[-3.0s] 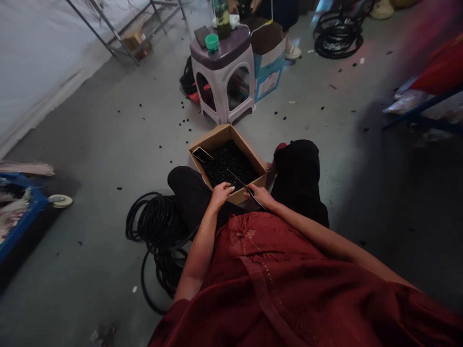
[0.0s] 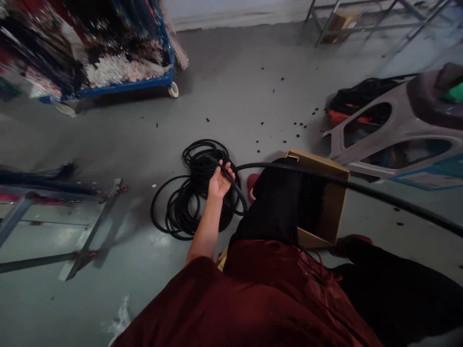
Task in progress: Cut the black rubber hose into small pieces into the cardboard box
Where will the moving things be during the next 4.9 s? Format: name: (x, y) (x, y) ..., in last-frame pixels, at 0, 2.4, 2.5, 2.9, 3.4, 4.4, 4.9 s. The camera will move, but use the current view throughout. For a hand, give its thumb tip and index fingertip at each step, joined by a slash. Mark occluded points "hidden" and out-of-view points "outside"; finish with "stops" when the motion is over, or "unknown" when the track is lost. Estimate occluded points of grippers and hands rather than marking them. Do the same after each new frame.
black rubber hose: (206, 183) (238, 171) (236, 187) (212, 206) (228, 192) (246, 200) (216, 194)
large black scissors: hidden outside (456, 259) (451, 254) (369, 230) (386, 253) (352, 241)
left hand: (220, 167)/(225, 160) (162, 118)/(178, 127) (150, 143)/(147, 153) unknown

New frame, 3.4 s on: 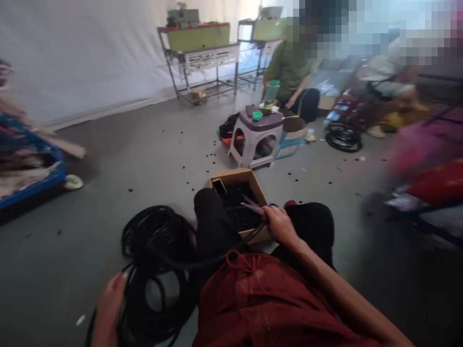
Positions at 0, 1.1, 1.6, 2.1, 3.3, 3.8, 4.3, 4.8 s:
black rubber hose: (158, 260) (174, 255) (155, 268) (152, 265) hidden (176, 239) (176, 235) (174, 235)
large black scissors: (260, 211) (278, 217) (267, 222) (262, 214) hidden (271, 225) (277, 226) (266, 229)
left hand: (131, 271)/(132, 275) (245, 263)/(251, 257) (237, 273)/(243, 263) (227, 239)/(230, 229) unknown
right hand: (268, 220)/(260, 211) (269, 217)/(270, 215) (258, 229)/(261, 224) (250, 225)/(256, 216) unknown

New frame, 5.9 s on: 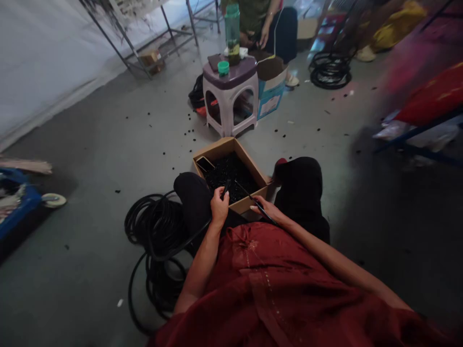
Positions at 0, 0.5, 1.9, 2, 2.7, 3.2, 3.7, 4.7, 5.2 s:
left hand: (226, 192)/(225, 188) (230, 194)/(229, 189) (237, 198)/(238, 192) (237, 198)/(238, 192) (237, 198)/(238, 192) (237, 197)/(240, 193) (240, 198)/(240, 203) (236, 197)/(236, 193) (236, 195)/(239, 199)

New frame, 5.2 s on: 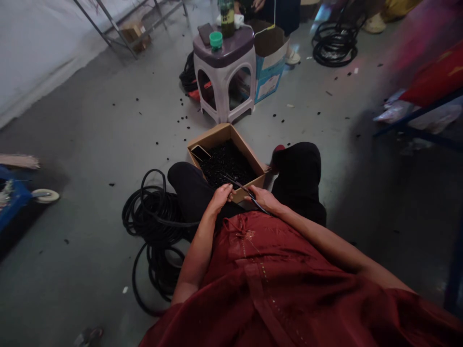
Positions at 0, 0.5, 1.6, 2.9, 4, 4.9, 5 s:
large black scissors: (247, 191) (247, 191) (246, 190) (248, 174) (245, 187) stops
left hand: (232, 185)/(236, 189) (233, 186)/(234, 186) (234, 187)/(231, 181) (241, 197)/(242, 192) (220, 182)/(222, 182) (225, 184)/(227, 183) (224, 184)/(227, 182)
right hand: (244, 198)/(247, 194) (244, 197)/(246, 192) (243, 196)/(246, 194) (243, 186)/(245, 177) (243, 198)/(243, 189) stops

